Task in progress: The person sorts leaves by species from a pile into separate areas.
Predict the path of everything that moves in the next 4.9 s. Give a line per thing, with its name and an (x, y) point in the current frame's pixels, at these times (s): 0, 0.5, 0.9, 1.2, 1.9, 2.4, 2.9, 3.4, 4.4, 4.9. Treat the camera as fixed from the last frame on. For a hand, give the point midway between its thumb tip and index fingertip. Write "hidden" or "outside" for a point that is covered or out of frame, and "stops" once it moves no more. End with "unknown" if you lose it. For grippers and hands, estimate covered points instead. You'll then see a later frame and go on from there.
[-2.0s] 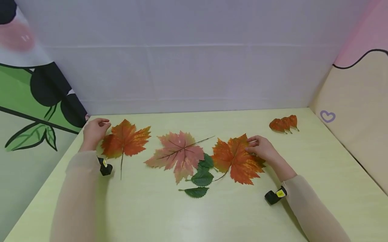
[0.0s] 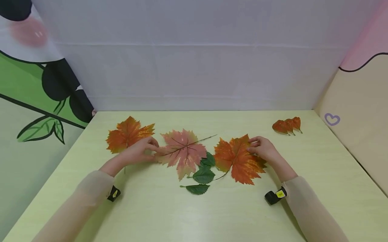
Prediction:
large orange maple leaf with pink underside: (183, 150) (185, 144) (172, 133) (170, 127) (161, 134) (165, 138) (166, 136) stops
left hand: (156, 156) (156, 145) (148, 125) (145, 112) (154, 101) (160, 108) (156, 109) (159, 111) (158, 116) (167, 130)

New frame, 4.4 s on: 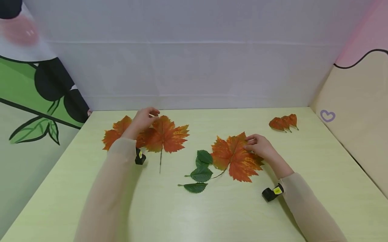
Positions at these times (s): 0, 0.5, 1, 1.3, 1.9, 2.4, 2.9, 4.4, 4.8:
large orange maple leaf with curved stem: (235, 155) (235, 155) (235, 155) (236, 156) (232, 151) (224, 139) (214, 135) stops
broad green oval leaf: (205, 157) (205, 157) (205, 157) (205, 157) (205, 167) (205, 173) (204, 176) (204, 172) (203, 171)
green serrated oval leaf: (201, 175) (201, 175) (201, 175) (201, 175) (203, 182) (205, 190) (205, 195) stops
green serrated oval leaf: (201, 164) (201, 164) (201, 164) (201, 164) (201, 174) (202, 181) stops
narrow folded green leaf: (195, 188) (195, 188) (195, 188) (195, 188) (194, 192) (192, 196) stops
left hand: (154, 115) (164, 129) (190, 149) (197, 153) (196, 161) (194, 167) (192, 169) (191, 168) (191, 166)
right hand: (239, 143) (239, 142) (240, 142) (240, 141) (233, 135) (223, 123) (213, 119) (224, 140) (217, 161)

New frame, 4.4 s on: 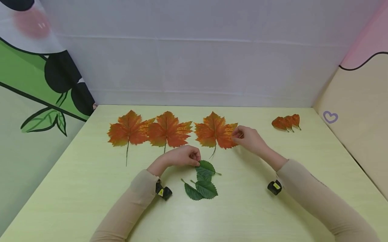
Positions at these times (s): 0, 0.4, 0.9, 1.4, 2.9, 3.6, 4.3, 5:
green serrated oval leaf: (207, 190) (207, 190) (207, 190) (206, 190) (258, 151) (282, 138) (300, 137) (301, 137)
right hand: (227, 137) (219, 157) (208, 184) (210, 191) (250, 144) (273, 133) (292, 131) (294, 132)

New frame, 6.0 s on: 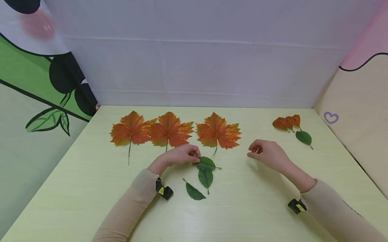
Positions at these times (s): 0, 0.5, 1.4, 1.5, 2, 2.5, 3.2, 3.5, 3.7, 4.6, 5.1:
green serrated oval leaf: (206, 178) (206, 178) (208, 176) (211, 177) (224, 173) (246, 160) (274, 142) (281, 140) (290, 139) (292, 138) (294, 141)
right hand: (243, 153) (215, 174) (207, 179) (209, 178) (223, 173) (245, 161) (272, 145) (281, 142) (288, 141) (286, 140) (250, 151)

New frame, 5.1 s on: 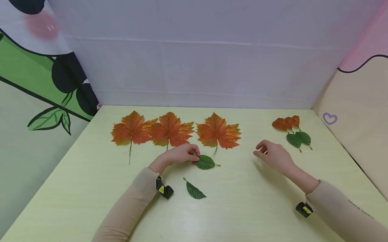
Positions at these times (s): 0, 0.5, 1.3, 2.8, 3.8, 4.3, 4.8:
broad green oval leaf: (206, 162) (205, 162) (205, 162) (206, 164) (210, 163) (219, 163) (242, 157)
narrow folded green leaf: (195, 191) (195, 191) (193, 191) (263, 166) (285, 145) stops
left hand: (194, 158) (194, 158) (194, 158) (194, 159) (200, 158) (210, 156) (232, 151)
right hand: (250, 151) (210, 178) (193, 194) (256, 159) (276, 141) (280, 139) (281, 140)

